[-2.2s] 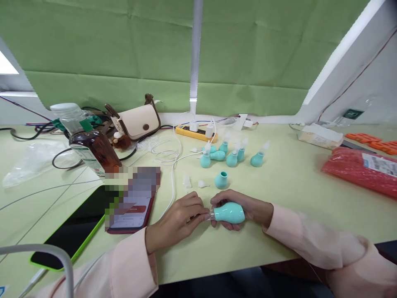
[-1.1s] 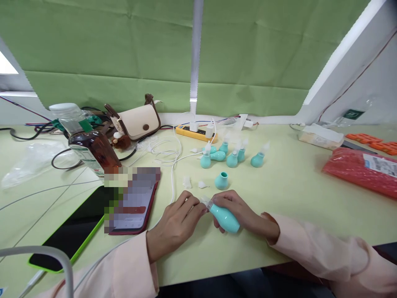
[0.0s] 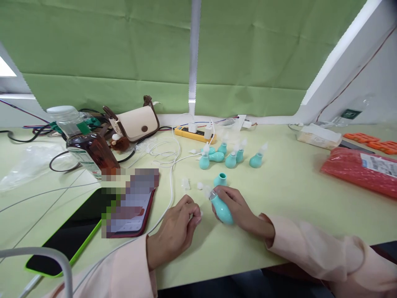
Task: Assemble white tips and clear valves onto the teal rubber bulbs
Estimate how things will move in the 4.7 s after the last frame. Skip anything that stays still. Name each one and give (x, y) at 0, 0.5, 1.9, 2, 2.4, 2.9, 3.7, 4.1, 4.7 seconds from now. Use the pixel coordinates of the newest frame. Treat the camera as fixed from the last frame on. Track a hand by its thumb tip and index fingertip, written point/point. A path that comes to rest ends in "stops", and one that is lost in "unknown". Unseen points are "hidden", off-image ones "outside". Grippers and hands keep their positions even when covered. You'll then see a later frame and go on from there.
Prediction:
teal rubber bulb: (222, 210) (217, 207) (206, 169) (204, 169) (200, 169) stops
teal rubber bulb: (230, 161) (230, 161) (230, 161) (230, 161) (230, 161) (228, 159) (192, 234) (190, 234) (194, 231)
clear valve housing: (209, 193) (203, 202) (199, 202) (197, 197) (194, 192) (190, 187) stops
clear valve housing: (234, 153) (234, 153) hidden hidden hidden hidden (201, 216) (193, 209) (203, 211)
white nozzle tip: (236, 147) (236, 147) hidden hidden hidden (236, 147) (206, 209) (201, 200) (200, 198)
left hand: (196, 211)/(199, 218) (191, 198)/(198, 193) (196, 205)/(194, 198) (192, 200)/(195, 190) (191, 204)/(198, 200) (200, 210)/(199, 204) (206, 224)/(201, 215) (196, 216)/(190, 215) (202, 220)/(197, 219)
right hand: (214, 190)/(216, 206) (203, 217)/(207, 213) (201, 169)/(204, 166) (199, 169)/(202, 166) (211, 154)/(211, 148) (231, 150)/(233, 146) (202, 200)/(208, 213) (199, 196)/(201, 206) (199, 232)/(199, 224)

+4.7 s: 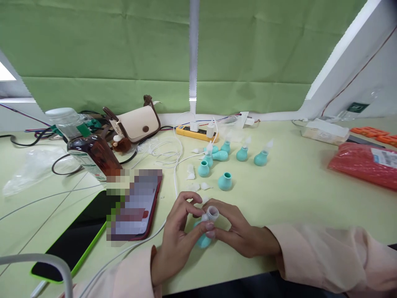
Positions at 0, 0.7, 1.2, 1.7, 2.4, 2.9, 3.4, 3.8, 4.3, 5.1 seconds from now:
teal rubber bulb: (202, 235) (230, 239) (230, 240) (228, 235) (228, 234) (226, 233) (228, 224) (222, 216) (223, 243) (223, 169)
clear valve housing: (211, 214) (213, 213) (212, 215) (213, 208) (214, 206) (212, 206) (216, 200) (206, 214) (195, 215) (205, 188)
left hand: (209, 222)/(204, 222) (208, 222)/(210, 230) (210, 223)/(211, 231) (210, 221)/(209, 213) (206, 219)/(213, 213) (208, 218)/(212, 221) (198, 201)/(200, 203) (199, 206)/(202, 203) (200, 199)/(193, 232) (192, 198)/(203, 186)
right hand: (207, 235)/(206, 226) (218, 211)/(218, 228) (217, 211)/(217, 230) (217, 207)/(218, 223) (218, 204)/(217, 221) (216, 206)/(218, 222) (219, 197)/(216, 209) (206, 223)/(212, 220) (211, 264)/(216, 249) (225, 159)/(222, 155)

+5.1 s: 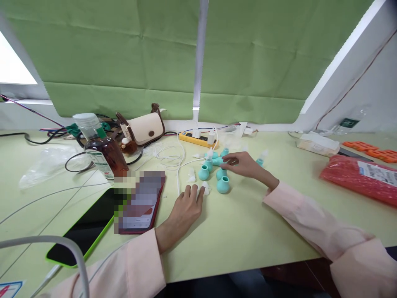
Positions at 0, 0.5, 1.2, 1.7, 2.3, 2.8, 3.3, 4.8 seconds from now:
teal rubber bulb: (218, 161) (219, 162) (223, 213) (216, 238) (235, 180) stops
clear valve housing: hidden hidden (206, 209) (197, 210) (198, 213) (204, 231) (200, 207) (216, 213)
white nozzle tip: hidden hidden (197, 203) (191, 209) (206, 206) (208, 227) hidden (199, 180)
left hand: (192, 199)/(203, 188) (199, 203)/(202, 194) (212, 214)/(203, 218) (197, 197)/(191, 225) (211, 211)/(206, 209) (212, 228)/(210, 236) (204, 219)/(202, 213) (208, 219)/(218, 218)
right hand: (223, 164)/(221, 161) (225, 166)/(218, 160) (224, 226)/(216, 212) (213, 240)/(208, 231) (234, 185)/(235, 174) (205, 220)/(215, 234) (195, 180)/(207, 184) (216, 227)/(213, 215)

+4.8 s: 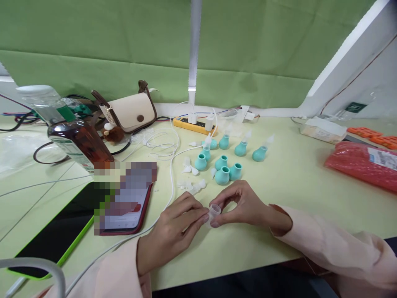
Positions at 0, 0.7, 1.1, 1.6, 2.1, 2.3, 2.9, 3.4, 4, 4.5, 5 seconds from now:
teal rubber bulb: (205, 155) (205, 155) (205, 155) (205, 155) (205, 155) (205, 155) (224, 128) (217, 226) (221, 213) (216, 221) (218, 222)
clear valve housing: (214, 212) (214, 211) (212, 212) (210, 172) (203, 173) stops
clear valve housing: (207, 147) (207, 147) (207, 147) (207, 147) (207, 147) (207, 147) (244, 115) (224, 165) (206, 209) (203, 205) (205, 203)
white nozzle tip: (208, 140) (208, 140) (208, 140) (208, 140) (208, 140) (208, 140) (262, 104) (202, 225) (194, 193) hidden hidden
left hand: (204, 219)/(217, 218) (200, 222)/(211, 219) (204, 212)/(205, 217) (189, 196)/(190, 201) (201, 218)/(192, 222) (200, 217)/(196, 219) (198, 208)/(196, 207) (205, 213)/(191, 232) (190, 198)/(192, 192) (204, 210)/(197, 222) (199, 210)/(200, 223)
right hand: (214, 228)/(210, 212) (215, 227)/(213, 211) (214, 224)/(211, 209) (212, 177)/(208, 168) (213, 159)/(210, 153) (212, 146)/(212, 130) (236, 120)/(236, 116) (203, 232)/(204, 227) (211, 218)/(209, 205) (210, 213)/(208, 205) (212, 212)/(214, 209)

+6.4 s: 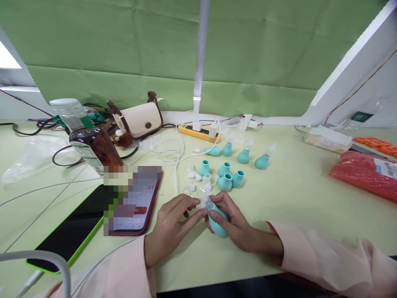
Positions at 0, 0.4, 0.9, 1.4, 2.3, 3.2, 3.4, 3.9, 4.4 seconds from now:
teal rubber bulb: (218, 222) (218, 222) (217, 223) (222, 214) (227, 249) (217, 162) stops
clear valve housing: (208, 204) (206, 200) (206, 201) (209, 195) (185, 216) hidden hidden hidden hidden
left hand: (203, 212)/(202, 208) (199, 210)/(204, 208) (196, 205)/(197, 211) (188, 194)/(192, 197) (191, 195)/(187, 228) (203, 214)/(198, 210) (197, 203)/(201, 192) (188, 197)/(195, 181) (193, 202)/(197, 185)
right hand: (212, 210)/(213, 208) (212, 208)/(214, 207) (212, 208)/(215, 207) (215, 205)/(215, 201) (214, 266)/(215, 240) (217, 155)/(217, 152) (209, 147)/(208, 145) (208, 154)/(205, 147) (205, 150)/(210, 147)

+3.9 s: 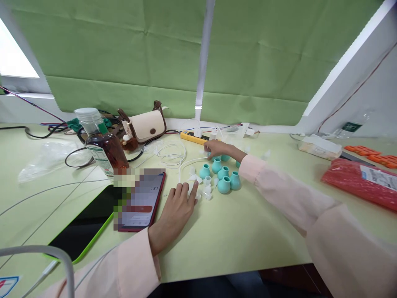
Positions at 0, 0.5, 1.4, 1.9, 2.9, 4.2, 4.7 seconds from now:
teal rubber bulb: (212, 155) (214, 156) (226, 219) (224, 218) (216, 232) (211, 197) (211, 197)
clear valve housing: hidden hidden (213, 220) (211, 217) (204, 225) (210, 203) (211, 210)
white nozzle tip: hidden hidden (203, 216) (190, 204) (184, 203) hidden hidden
left hand: (191, 197)/(197, 183) (195, 202)/(199, 186) (196, 214)/(198, 220) (200, 201)/(192, 211) (206, 213)/(198, 232) (206, 209)/(204, 201) (210, 219)/(210, 212)
right hand: (208, 159)/(206, 152) (206, 155)/(211, 153) (210, 232)/(220, 230) (208, 231)/(217, 228) (204, 234)/(212, 237) (213, 212)/(223, 209) (210, 216)/(208, 206)

